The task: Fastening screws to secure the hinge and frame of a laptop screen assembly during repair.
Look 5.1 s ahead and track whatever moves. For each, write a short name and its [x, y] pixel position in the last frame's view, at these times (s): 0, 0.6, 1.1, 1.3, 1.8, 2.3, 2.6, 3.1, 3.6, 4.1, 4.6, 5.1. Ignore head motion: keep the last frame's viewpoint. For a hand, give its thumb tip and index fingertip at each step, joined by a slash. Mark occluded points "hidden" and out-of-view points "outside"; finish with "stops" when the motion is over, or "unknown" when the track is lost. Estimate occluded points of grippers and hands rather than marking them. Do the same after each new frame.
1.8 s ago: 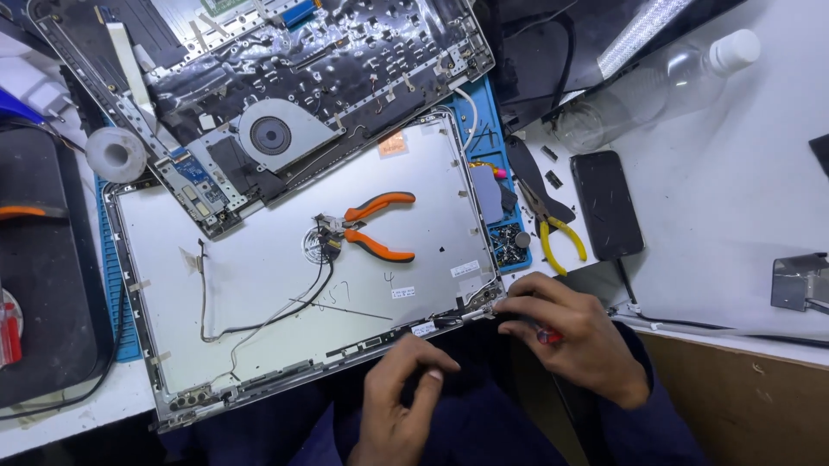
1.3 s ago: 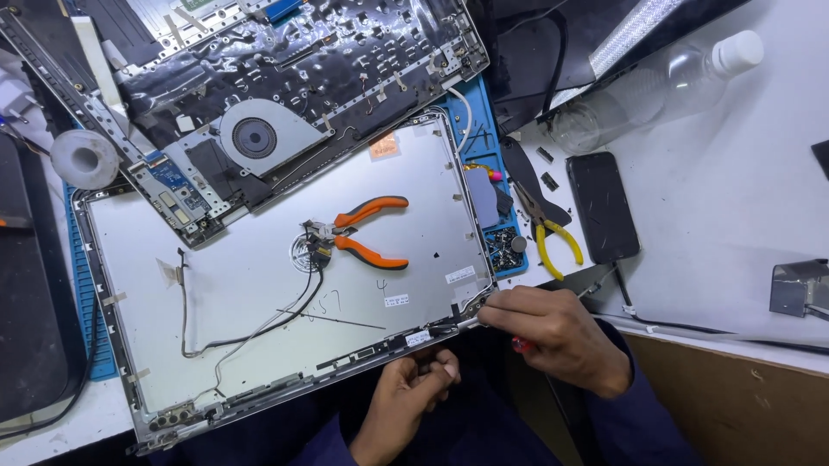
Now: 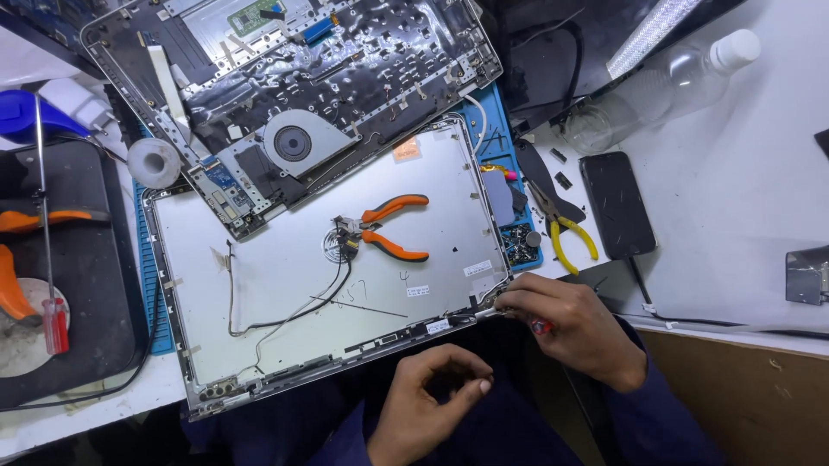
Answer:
long screwdriver with red handle: [540, 326] [561, 324] [565, 324] [570, 326] [575, 325] [585, 322] [624, 294] [725, 316] [723, 367] [659, 340] [624, 328] [618, 335]
left hand: [488, 377]/[489, 373] [458, 337]/[474, 332] [483, 292]/[492, 295] [487, 296]/[497, 302] [484, 296]/[490, 296] [488, 301]/[493, 287] [493, 320]/[485, 304] [495, 315]/[484, 303] [467, 310]/[479, 281] [460, 317]/[505, 286] [466, 316]/[497, 279] [470, 314]/[490, 273]
right hand: [521, 308]/[498, 305] [516, 314]/[507, 295] [526, 302]/[515, 285] [530, 304]/[523, 289] [530, 304]/[526, 292] [544, 295]/[533, 277] [591, 295]/[595, 262] [718, 394]/[802, 344] [765, 386]/[675, 327] [743, 321]/[614, 334] [698, 317]/[580, 322] [686, 327]/[576, 329]

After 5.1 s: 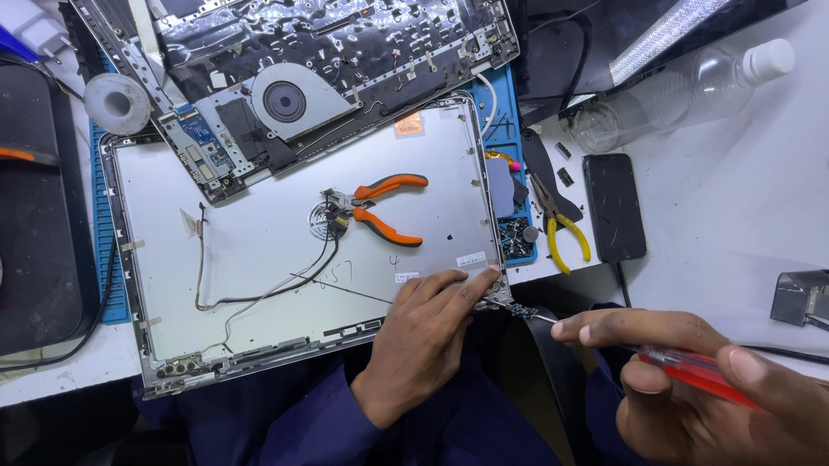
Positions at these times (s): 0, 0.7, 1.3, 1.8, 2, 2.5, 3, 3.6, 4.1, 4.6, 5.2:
long screwdriver with red handle: [639, 349] [625, 335] [625, 334] [642, 347] [624, 339] [598, 358] [594, 362] [593, 365] [597, 347] [595, 356] [603, 341]
left hand: [466, 309]/[493, 268] [463, 313]/[491, 262] [476, 327]/[496, 284] outside/[565, 446] [481, 345]/[490, 321] [465, 298]/[465, 300] [465, 297]/[466, 302] [467, 296]/[466, 302] [467, 296]/[466, 299] [500, 354]/[495, 348] [481, 315]/[501, 317]
right hand: [719, 350]/[590, 338] [652, 367]/[583, 322] [681, 337]/[580, 315] [654, 354]/[657, 340] [672, 384]/[712, 334] [670, 405]/[669, 374] [661, 401]/[654, 363] [621, 402]/[629, 395] [651, 401]/[643, 355] [704, 435]/[696, 433] [697, 378]/[630, 358]

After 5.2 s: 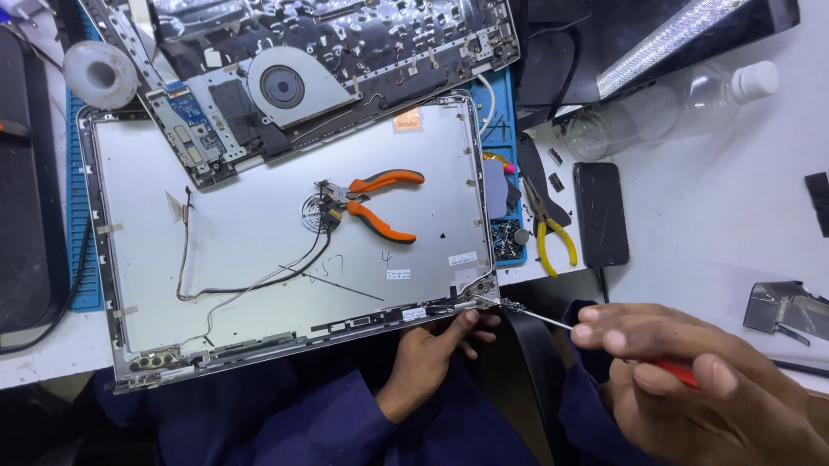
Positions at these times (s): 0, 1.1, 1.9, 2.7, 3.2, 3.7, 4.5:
long screwdriver with red handle: [596, 335] [578, 336] [560, 340] [583, 334] [658, 349] [644, 326] [650, 320]
left hand: [470, 311]/[489, 314] [472, 314]/[487, 319] [466, 309]/[482, 314] [467, 309]/[488, 317] [468, 313]/[486, 325] [459, 304]/[487, 327] [455, 301]/[486, 326]
right hand: [685, 371]/[622, 352] [682, 393]/[605, 364] [650, 400]/[586, 377] [646, 349]/[639, 338] [775, 387]/[816, 368] [735, 349]/[787, 311] [740, 349]/[803, 294]

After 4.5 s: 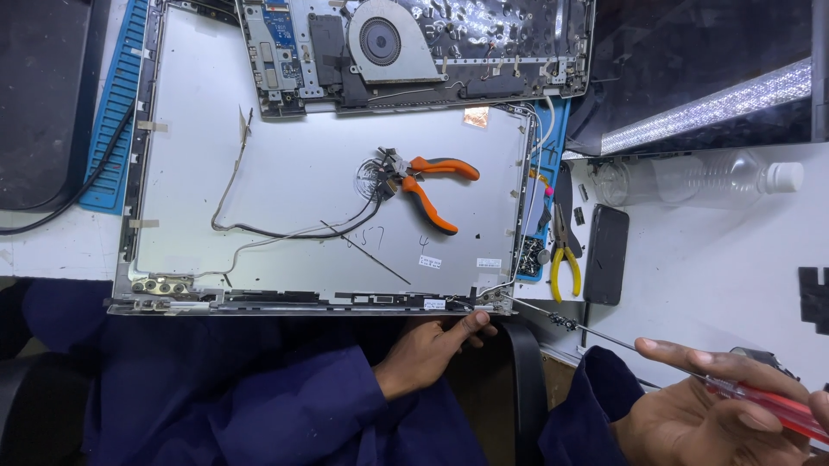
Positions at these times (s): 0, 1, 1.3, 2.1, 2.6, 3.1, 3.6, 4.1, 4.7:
long screwdriver with red handle: [684, 369] [688, 361] [677, 365] [665, 364] [670, 352] [676, 366] [676, 368] [686, 359] [663, 379]
right hand: [774, 410]/[828, 374] [762, 364]/[817, 368] [763, 439]/[802, 379] [784, 413]/outside [813, 450]/[767, 399] [782, 407]/outside [750, 404]/[824, 402] [782, 412]/[825, 385] [666, 395]/[773, 412]

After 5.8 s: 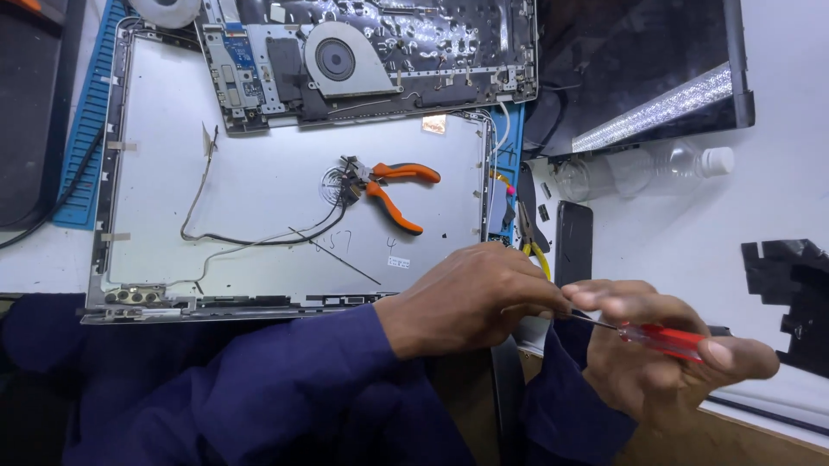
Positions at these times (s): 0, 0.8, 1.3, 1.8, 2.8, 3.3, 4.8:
long screwdriver with red handle: [606, 326] [611, 335] [616, 330] [609, 331] [686, 336] [676, 353] [643, 354]
left hand: [535, 308]/[562, 315] [544, 318]/[554, 321] [559, 330]/[572, 318] [557, 320]/[559, 319] [471, 359]/[468, 321] [458, 348]/[452, 307] [456, 302]/[458, 303]
right hand: [665, 378]/[713, 359] [688, 360]/[754, 356] [662, 345]/[771, 349] [649, 349]/[743, 344] [809, 336]/outside [802, 376]/[796, 366] [741, 410]/[688, 369]

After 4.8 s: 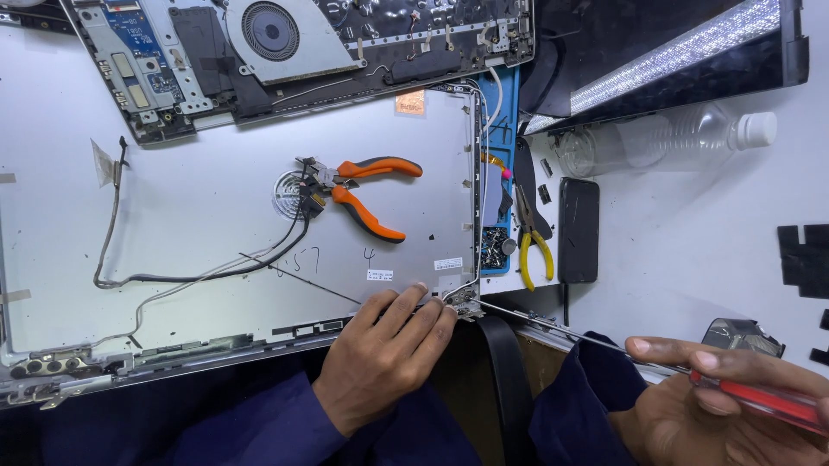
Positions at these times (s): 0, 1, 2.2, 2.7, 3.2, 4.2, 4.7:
long screwdriver with red handle: [667, 366] [660, 358] [637, 383] [628, 390] [639, 380] [661, 387] [643, 379]
right hand: [797, 451]/[720, 382] [696, 348]/[805, 360] [787, 451]/[712, 391] [781, 462]/[710, 393] [697, 460]/[785, 450] [768, 411]/[677, 361] outside/[750, 442]

